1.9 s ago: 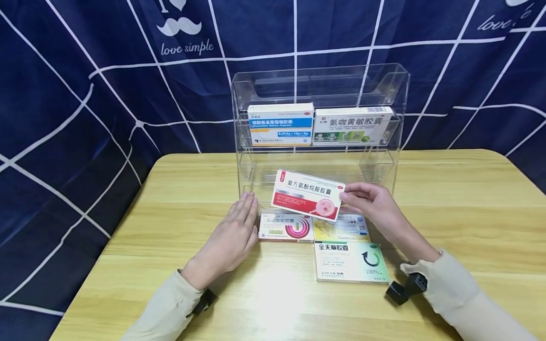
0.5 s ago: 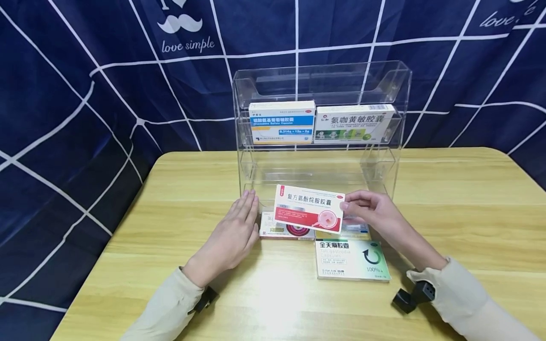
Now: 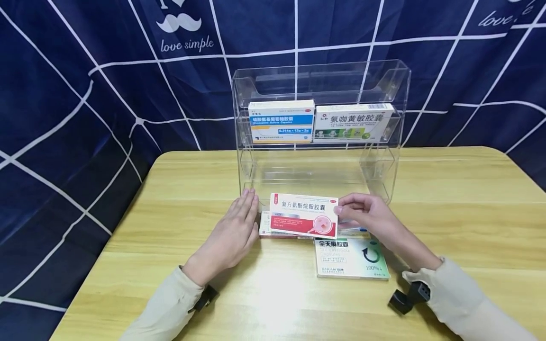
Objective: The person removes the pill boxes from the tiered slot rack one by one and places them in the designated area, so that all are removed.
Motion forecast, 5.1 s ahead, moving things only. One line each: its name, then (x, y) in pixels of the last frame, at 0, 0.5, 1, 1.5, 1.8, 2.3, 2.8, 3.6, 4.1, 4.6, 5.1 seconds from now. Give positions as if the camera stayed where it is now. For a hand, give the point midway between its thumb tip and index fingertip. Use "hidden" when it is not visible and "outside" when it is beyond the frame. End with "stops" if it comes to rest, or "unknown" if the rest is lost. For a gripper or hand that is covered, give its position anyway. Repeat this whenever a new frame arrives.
red and white pill box: (304, 216) (299, 230) (296, 246) (292, 256) (288, 259) (281, 262) (280, 261) (283, 257) stops
right hand: (346, 210) (337, 222) (333, 234) (328, 242) (325, 245) (312, 265) (289, 278) (291, 268) (290, 266) (296, 245) (346, 178)

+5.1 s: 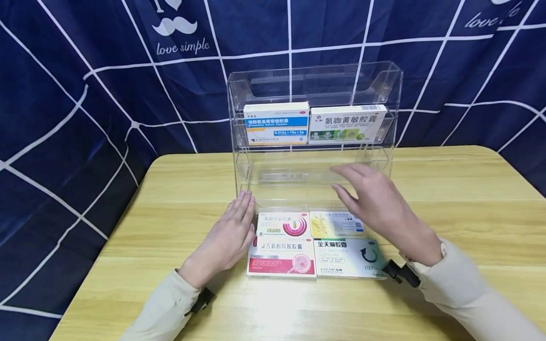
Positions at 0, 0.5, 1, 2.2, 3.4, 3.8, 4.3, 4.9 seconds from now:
white pill box with green picture strip: (346, 125) (346, 125) (346, 125) (345, 125) (356, 104) (351, 152) (346, 223) (352, 271)
right hand: (341, 178) (383, 134) (390, 120) (385, 109) (408, 94) (403, 147) (391, 212) (392, 254)

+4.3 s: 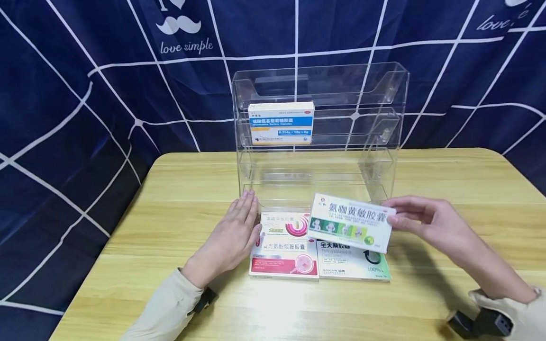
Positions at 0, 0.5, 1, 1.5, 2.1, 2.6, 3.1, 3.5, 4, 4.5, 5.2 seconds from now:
white pill box with green picture strip: (351, 224) (356, 272) (369, 297) (365, 306) stops
right hand: (396, 213) (396, 255) (408, 272) (408, 282) (407, 281) (407, 279) (422, 251) (398, 208) (368, 167) (343, 139) (326, 120)

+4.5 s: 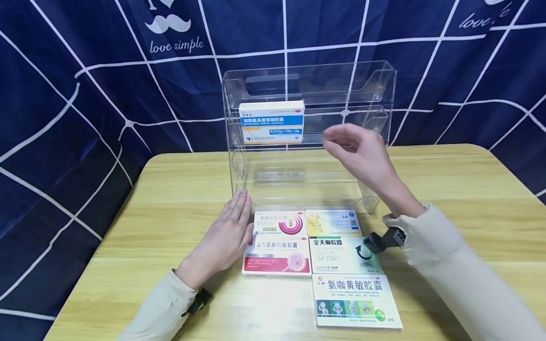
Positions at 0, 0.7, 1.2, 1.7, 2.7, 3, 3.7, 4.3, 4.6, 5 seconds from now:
blue and white pill box: (272, 123) (272, 123) (272, 123) (270, 123) (265, 125) (265, 124) (286, 108) (301, 153) (305, 164) (307, 171)
right hand: (334, 138) (317, 119) (311, 118) (308, 116) (303, 116) (304, 116) (325, 108) (344, 149) (349, 161) (351, 168)

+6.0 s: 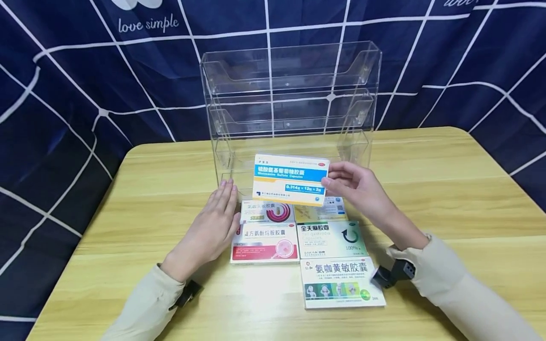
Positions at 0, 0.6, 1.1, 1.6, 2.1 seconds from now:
blue and white pill box: (290, 181) (283, 211) (277, 247) (268, 284) (267, 292)
right hand: (332, 176) (324, 203) (314, 230) (304, 263) (299, 272)

